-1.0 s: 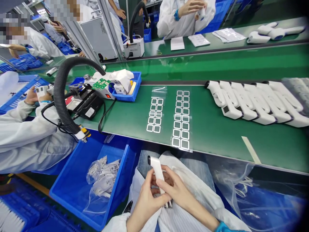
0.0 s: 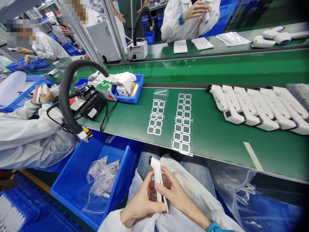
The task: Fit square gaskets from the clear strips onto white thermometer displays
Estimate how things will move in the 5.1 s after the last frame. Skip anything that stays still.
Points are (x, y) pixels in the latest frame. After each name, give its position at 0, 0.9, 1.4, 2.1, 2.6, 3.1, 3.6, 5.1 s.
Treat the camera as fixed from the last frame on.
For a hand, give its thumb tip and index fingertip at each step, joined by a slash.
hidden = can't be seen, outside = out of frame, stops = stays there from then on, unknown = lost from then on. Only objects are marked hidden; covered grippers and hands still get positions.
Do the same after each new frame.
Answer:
white thermometer body with circuit board: (157, 180) (150, 162) (145, 160) (131, 167) (132, 164) (122, 168) (106, 163) (110, 171)
white thermometer front cover: (163, 190) hidden hidden (145, 166) (146, 169) (140, 166) (115, 156) (122, 166)
left hand: (169, 210)/(162, 172) (148, 159)/(152, 159) (145, 154)/(151, 159) (142, 164)/(138, 165) (144, 164)/(139, 163) (115, 162)/(127, 156) (97, 158)/(110, 155) (101, 163)/(117, 162)
right hand: (155, 182)/(152, 168) (147, 156)/(149, 161) (145, 154)/(146, 159) (147, 152)/(134, 163) (142, 158)/(136, 160) (133, 160)/(133, 158) (107, 152)/(110, 155) (115, 161)/(117, 163)

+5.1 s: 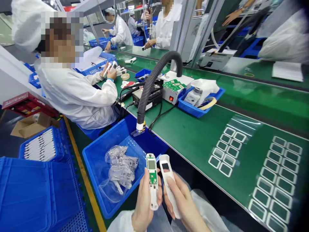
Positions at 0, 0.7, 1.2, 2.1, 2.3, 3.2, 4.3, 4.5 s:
white thermometer body with circuit board: (153, 180) (172, 193) (177, 196) (189, 205) (189, 204) (186, 199) hidden hidden
white thermometer front cover: (169, 185) (206, 219) (216, 222) (234, 226) (231, 223) (218, 215) hidden hidden
left hand: (147, 166)/(159, 173) (168, 177)/(176, 180) (172, 178)/(183, 180) (181, 182)/(199, 190) (182, 182)/(199, 188) (181, 177)/(196, 185) unknown
right hand: (165, 175)/(160, 175) (205, 209)/(198, 224) (217, 208)/(203, 223) (247, 226)/(216, 203) (242, 227)/(215, 204) (226, 219)/(202, 192) (219, 81)/(218, 86) unknown

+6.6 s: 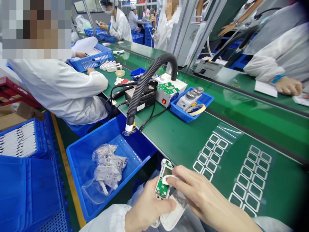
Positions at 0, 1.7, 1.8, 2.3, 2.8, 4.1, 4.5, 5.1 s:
white thermometer body with circuit board: (163, 185) hidden (158, 173) (197, 196) (202, 194) outside outside outside
white thermometer front cover: (174, 211) hidden (179, 180) (224, 215) (216, 212) outside outside outside
white cleaning cloth: (167, 180) (195, 94) stops
right hand: (183, 186)/(167, 186) (225, 114)/(224, 107) (223, 150)/(215, 144) (237, 223)/(209, 198) (217, 221)/(200, 196) (263, 225)/outside (264, 231)/outside (254, 219)/outside

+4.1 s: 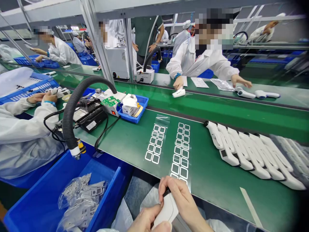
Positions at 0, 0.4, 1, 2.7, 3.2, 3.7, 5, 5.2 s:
white thermometer body with circuit board: (166, 211) (168, 218) (158, 213) (188, 217) (230, 221) (218, 215) (187, 89) (187, 89)
white thermometer front cover: (173, 216) (176, 221) (159, 220) (195, 219) (241, 227) (229, 221) (187, 90) (187, 90)
right hand: (167, 176)/(160, 197) (172, 179)/(166, 203) (166, 174)/(162, 194) (174, 189)/(175, 193) (187, 196)/(183, 193) (210, 199)/(213, 196) (178, 124)/(178, 127) (168, 125)/(168, 128)

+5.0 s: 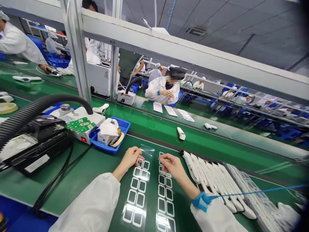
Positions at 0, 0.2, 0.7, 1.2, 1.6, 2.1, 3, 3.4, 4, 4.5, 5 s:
short clear gasket strip: (138, 189) (139, 187) (140, 185) (136, 184) (135, 187) (134, 184) (135, 181) stops
white square gasket: (146, 165) (146, 165) (146, 162) (145, 164) (155, 165) (179, 141) outside outside outside outside outside
white thermometer with black tip: (190, 166) (190, 166) (190, 166) (190, 166) (190, 166) (194, 173) outside outside outside outside outside
left hand: (143, 149)/(141, 154) (141, 147)/(140, 153) (140, 147)/(139, 152) (141, 147)/(139, 152) (141, 147)/(139, 152) (138, 146)/(138, 145) outside outside outside outside outside
right hand: (160, 157)/(159, 159) (150, 158)/(150, 160) (148, 156)/(148, 160) (147, 157)/(148, 161) (158, 162)/(154, 163) (185, 154)/(180, 142) outside outside outside outside outside

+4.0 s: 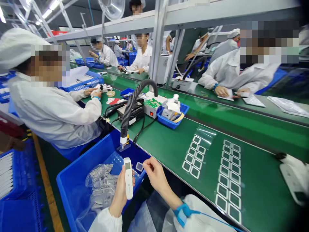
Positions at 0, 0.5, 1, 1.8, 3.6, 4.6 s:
white square gasket: (140, 167) (213, 217) (220, 219) (208, 206) hidden hidden
white thermometer with black tip: (128, 179) (185, 207) (211, 221) (228, 230) hidden (296, 113)
left hand: (127, 164)/(132, 166) (173, 185)/(182, 198) (196, 199)/(198, 209) (209, 202)/(210, 218) (204, 130)/(198, 134) (199, 130)/(198, 133)
right hand: (144, 162)/(145, 168) (221, 208)/(224, 222) (228, 210)/(231, 222) (218, 203)/(212, 208) unknown

